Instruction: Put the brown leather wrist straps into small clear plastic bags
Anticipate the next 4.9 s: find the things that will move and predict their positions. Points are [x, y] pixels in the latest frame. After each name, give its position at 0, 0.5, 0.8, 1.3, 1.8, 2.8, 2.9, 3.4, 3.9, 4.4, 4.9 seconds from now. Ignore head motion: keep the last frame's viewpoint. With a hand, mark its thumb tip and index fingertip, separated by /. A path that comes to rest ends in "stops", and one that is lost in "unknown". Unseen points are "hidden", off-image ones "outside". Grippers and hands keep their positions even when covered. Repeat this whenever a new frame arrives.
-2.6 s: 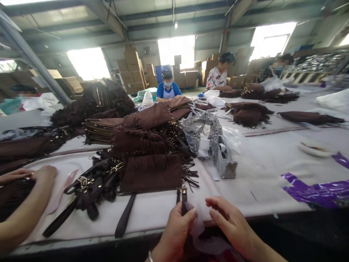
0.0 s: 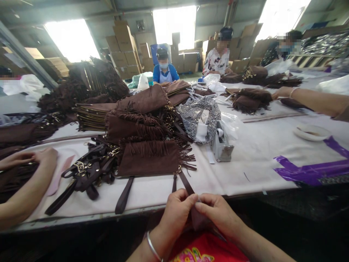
brown leather wrist strap with gold clasp: [191, 195] [197, 202] [202, 203] [202, 210] [205, 214] [205, 215] [205, 214] [204, 217] [200, 212] stops
small clear plastic bag: [201, 218] [210, 227] [213, 223] [211, 225] [209, 222] [207, 217] [207, 217] [206, 219] [202, 214] [199, 210] [202, 216]
left hand: [197, 196]/[197, 199] [185, 173]/[187, 174] [192, 179]/[194, 178] [187, 180]/[190, 182] [187, 182]/[188, 184] [187, 192]/[185, 196] [182, 193]/[183, 197] [184, 188]/[184, 192] [182, 178]/[185, 182] [180, 174]/[182, 173] [190, 180]/[196, 190]
right hand: [196, 205]/[195, 211] [203, 212]/[210, 227] [195, 186]/[197, 199] [191, 187]/[193, 197] [202, 211]/[202, 222] [193, 193]/[197, 208] [193, 193]/[198, 209] [193, 198]/[198, 211] [192, 207]/[196, 211] [196, 207]/[199, 217] [193, 203]/[195, 212]

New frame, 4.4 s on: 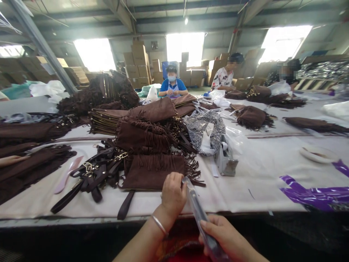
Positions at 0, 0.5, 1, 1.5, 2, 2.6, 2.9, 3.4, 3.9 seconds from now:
brown leather wrist strap with gold clasp: [202, 220] [203, 221] [205, 225] [188, 231] [177, 231] [165, 229] [154, 229] [150, 229] [160, 233]
small clear plastic bag: [203, 222] [206, 228] [212, 238] [189, 238] [177, 231] [163, 235] [155, 228] [149, 231] [155, 242]
left hand: [185, 183]/[186, 183] [195, 189]/[200, 201] [193, 186]/[198, 189] [192, 197]/[194, 204] [191, 213]/[186, 218] [177, 196]/[182, 211] [167, 221]/[169, 230] [139, 226]/[143, 253] [168, 216]/[171, 230]
right hand: [200, 219]/[202, 230] [198, 213]/[199, 224] [196, 205]/[197, 217] [195, 205]/[197, 218] [199, 178]/[199, 183] [188, 190]/[189, 193] [191, 188]/[192, 192] stops

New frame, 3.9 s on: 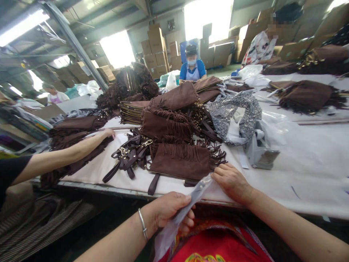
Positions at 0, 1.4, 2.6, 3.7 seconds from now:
brown leather wrist strap with gold clasp: [184, 210] [203, 203] [208, 201] [208, 200]
small clear plastic bag: [180, 216] [204, 200] [210, 197] [209, 196]
left hand: [192, 198]/[195, 210] [205, 190]/[210, 201] [214, 194]/[216, 205] [216, 202]/[215, 204]
right hand: [214, 176]/[216, 181] [213, 179]/[211, 182] [211, 190]/[207, 190] [217, 198]/[216, 203]

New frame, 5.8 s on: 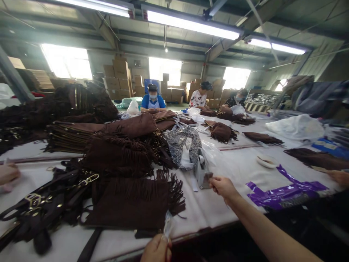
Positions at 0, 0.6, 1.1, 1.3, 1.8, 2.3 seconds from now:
small clear plastic bag: hidden [166, 233] [163, 238] [161, 238] [161, 240] [163, 247]
right hand: [211, 180]/[212, 185] [169, 235]/[177, 249] [164, 242]/[167, 253] [165, 241]/[162, 251] [166, 245]/[160, 255] [170, 245]/[163, 249]

